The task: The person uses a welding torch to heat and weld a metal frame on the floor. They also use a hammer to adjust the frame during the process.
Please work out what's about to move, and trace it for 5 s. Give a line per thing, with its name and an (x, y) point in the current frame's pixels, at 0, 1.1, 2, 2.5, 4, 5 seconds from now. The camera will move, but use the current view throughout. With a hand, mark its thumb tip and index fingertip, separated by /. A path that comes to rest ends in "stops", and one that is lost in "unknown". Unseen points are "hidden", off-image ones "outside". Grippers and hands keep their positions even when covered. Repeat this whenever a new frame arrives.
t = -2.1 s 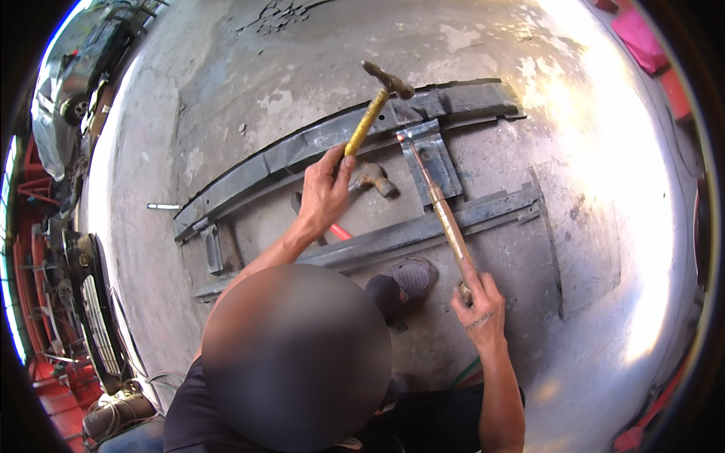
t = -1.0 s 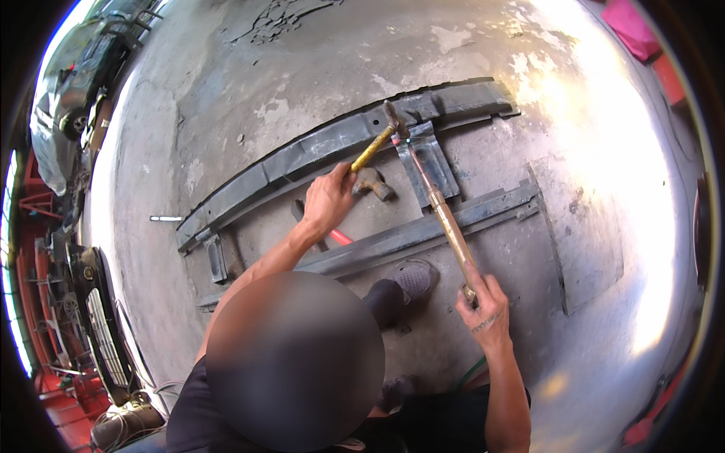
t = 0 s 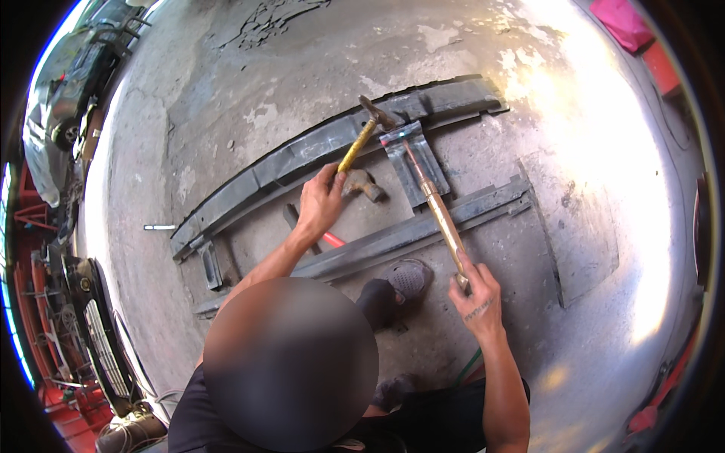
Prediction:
yellow-handled hammer: (358, 145) (357, 166) (367, 223) (368, 223) (362, 226) (362, 226)
left hand: (344, 174)/(339, 167) (343, 195)/(339, 188) (347, 241)/(346, 229) (346, 242)/(346, 229) (274, 331)/(283, 321) (265, 155)/(267, 161)
right hand: (457, 283)/(462, 249) (457, 281)/(463, 247) (462, 276)/(468, 242) (461, 278)/(468, 243) (459, 267)/(461, 237) (458, 287)/(468, 256)

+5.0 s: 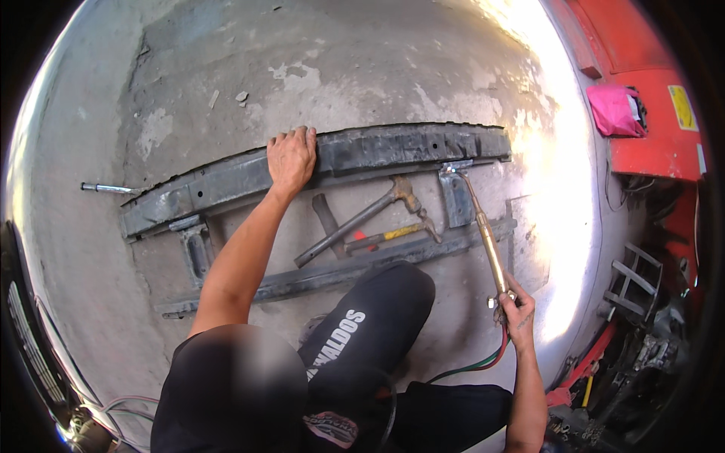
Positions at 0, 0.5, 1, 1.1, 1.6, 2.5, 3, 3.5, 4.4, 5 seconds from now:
brass welding torch: (491, 249) (492, 242) (468, 245) (471, 244) (469, 243) (468, 243) (467, 242) (468, 242) (465, 243) (472, 242)
left hand: (312, 132)/(303, 137) (305, 132)/(294, 139) (295, 129)/(280, 137) (295, 129)/(279, 136) (295, 130)/(281, 136) (295, 128)/(280, 136) (295, 128)/(280, 137) (295, 128)/(281, 137) (294, 128)/(278, 135) (293, 127)/(276, 134)
right hand: (501, 295)/(502, 274) (502, 290)/(504, 269) (469, 295)/(472, 274) stops

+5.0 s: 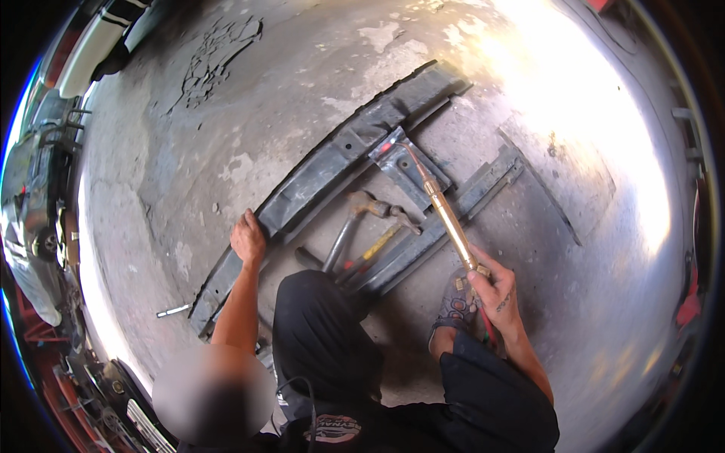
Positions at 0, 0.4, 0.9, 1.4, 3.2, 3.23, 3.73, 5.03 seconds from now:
brass welding torch: (449, 217) (452, 214) (456, 211) (461, 208) (460, 211) stops
right hand: (472, 276)/(471, 247) (472, 270)/(471, 242) (478, 265)/(474, 240) (484, 259)/(479, 235) stops

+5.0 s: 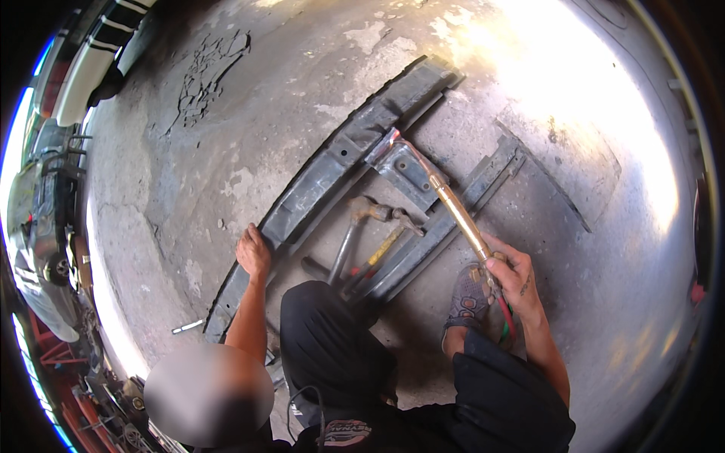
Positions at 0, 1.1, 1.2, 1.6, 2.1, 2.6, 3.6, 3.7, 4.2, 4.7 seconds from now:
left hand: (252, 225)/(253, 234) (252, 224)/(254, 234) (253, 224)/(254, 234) (252, 224)/(254, 235) (253, 224)/(255, 234) (254, 224)/(256, 235) (255, 223)/(257, 232) (254, 224)/(257, 233) (256, 224)/(258, 232) (341, 241)/(337, 234)

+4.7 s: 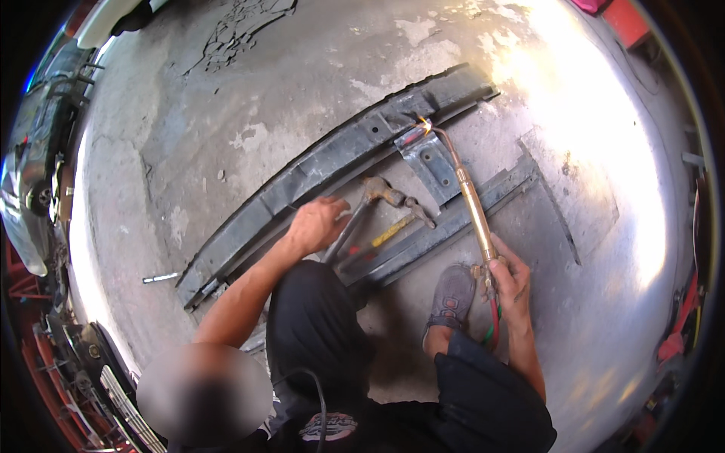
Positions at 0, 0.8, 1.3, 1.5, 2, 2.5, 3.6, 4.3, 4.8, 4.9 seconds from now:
brass welding torch: (475, 208) (458, 213) (463, 214) (458, 215) (463, 216) (462, 213) (480, 219) (463, 228) (477, 228) (476, 228)
yellow-handled hammer: (389, 233) (389, 233) (389, 233) (389, 230) (384, 217) (386, 157) (397, 133) (425, 108) (409, 124) (395, 120)
left hand: (347, 216)/(344, 208) (465, 224)/(464, 224) (427, 218)/(422, 215) (384, 235)/(379, 232) (374, 231)/(372, 222) (370, 184)/(369, 185) (386, 153)/(377, 152) (404, 141)/(395, 137) (391, 160)/(382, 157) (384, 156)/(377, 148)
right hand: (494, 261)/(490, 236) (472, 275)/(475, 243) (477, 276)/(480, 246) (472, 276)/(474, 246) (475, 273)/(478, 245) (472, 273)/(474, 246) (487, 280)/(492, 250) (479, 293)/(480, 264) (488, 291)/(491, 260) (486, 294)/(489, 263)

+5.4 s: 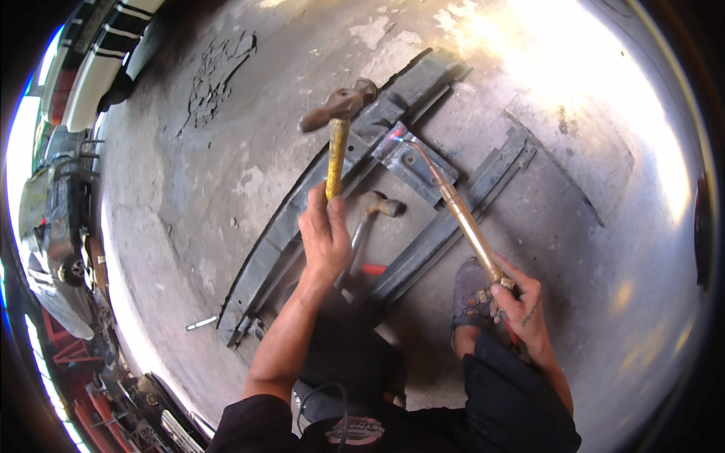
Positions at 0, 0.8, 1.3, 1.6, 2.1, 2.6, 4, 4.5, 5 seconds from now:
yellow-handled hammer: (335, 162) (359, 178) (340, 175) (321, 158) (347, 116) (359, 103) (355, 163) (362, 149) (352, 169)
left hand: (338, 196)/(334, 191) (352, 202)/(342, 211) (338, 196)/(334, 210) (327, 190)/(331, 201) (346, 154)/(348, 170) (351, 140)/(346, 165) (351, 179)/(340, 193) (355, 169)/(340, 184) (345, 188)/(334, 197)

